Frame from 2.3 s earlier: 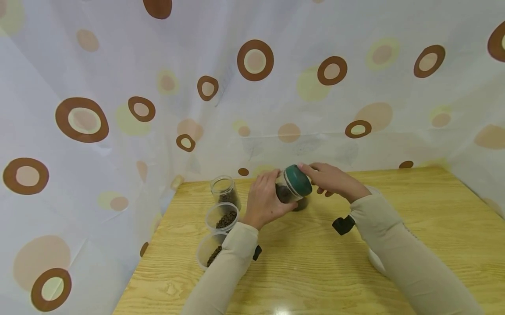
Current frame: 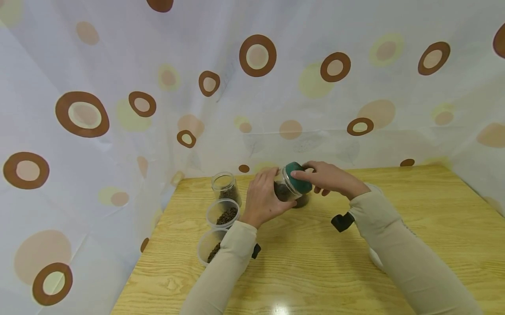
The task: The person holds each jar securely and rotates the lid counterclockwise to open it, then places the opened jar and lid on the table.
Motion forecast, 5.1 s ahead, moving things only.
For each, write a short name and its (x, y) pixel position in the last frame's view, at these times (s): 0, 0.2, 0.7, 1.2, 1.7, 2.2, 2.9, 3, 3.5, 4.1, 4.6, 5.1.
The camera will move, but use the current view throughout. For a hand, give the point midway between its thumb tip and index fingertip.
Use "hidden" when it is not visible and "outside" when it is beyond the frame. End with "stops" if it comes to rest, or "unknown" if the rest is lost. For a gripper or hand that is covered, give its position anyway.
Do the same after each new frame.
small glass jar of dark grains: (284, 187) (284, 188) (288, 187) (293, 186) (289, 189) (284, 190) (283, 189) (285, 189) (295, 188) (293, 184) (293, 179) (288, 182)
green lid: (298, 178) (297, 178) (298, 176) (299, 176) (299, 178) (298, 177) (296, 176) (297, 176) (299, 174) (299, 172) (304, 169) (315, 172)
left hand: (292, 184) (292, 184) (294, 183) (295, 182) (294, 183) (293, 183) (292, 183) (292, 183) (294, 183) (291, 178) (283, 172) (275, 170)
right hand: (299, 170) (298, 174) (299, 174) (302, 163) (304, 167) (298, 170) (298, 172) (298, 172) (299, 170) (299, 166) (304, 163) (314, 164)

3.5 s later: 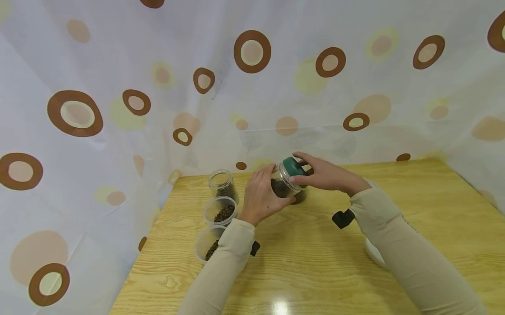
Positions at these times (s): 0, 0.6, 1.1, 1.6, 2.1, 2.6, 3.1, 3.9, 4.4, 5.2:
small glass jar of dark grains: (282, 183) (279, 178) (273, 173) (266, 178) (259, 184) (256, 195) (253, 198) (245, 196) stops
green lid: (295, 171) (295, 168) (301, 166) (312, 168) (316, 170) (316, 175) (317, 177) (317, 184) (331, 184) (337, 200)
left hand: (291, 180) (287, 175) (279, 169) (272, 167) (267, 173) (263, 187) (258, 192) (265, 179) (276, 172) (284, 192)
right hand: (295, 166) (295, 162) (300, 159) (310, 160) (313, 163) (314, 168) (314, 171) (314, 178) (328, 180) (335, 198)

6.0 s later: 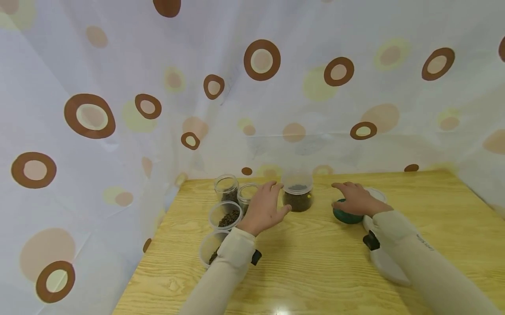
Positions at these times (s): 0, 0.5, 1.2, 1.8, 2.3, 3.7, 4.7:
translucent plastic lid: (297, 179) (297, 179) (297, 179) (301, 179) (300, 179) (302, 184) (309, 189)
left hand: (291, 193) (299, 184) (303, 180) (303, 182) (303, 183) (301, 181) (302, 196)
right hand: (333, 193) (323, 185) (321, 188) (323, 191) (322, 190) (321, 177) (306, 186)

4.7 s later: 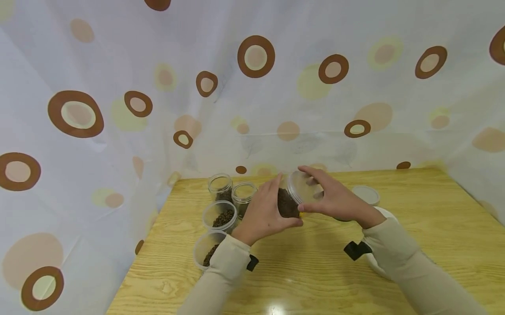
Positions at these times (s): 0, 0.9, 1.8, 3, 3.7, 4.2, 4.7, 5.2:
clear plastic jar of dark beans: (290, 201) (291, 200) (290, 205) (286, 206) (287, 208) stops
translucent plastic lid: (305, 188) (314, 190) (308, 195) (304, 197) (306, 200) stops
left hand: (298, 195) (298, 197) (297, 202) (292, 203) (294, 206) stops

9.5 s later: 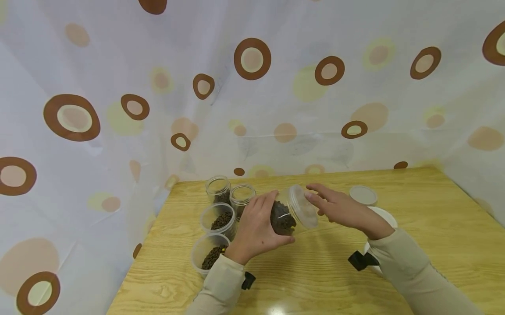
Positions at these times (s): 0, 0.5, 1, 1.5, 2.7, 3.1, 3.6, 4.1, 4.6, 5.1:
right hand: (308, 189) (305, 194) (303, 201) (305, 191) (301, 199) (300, 198) (302, 190) (299, 196) stops

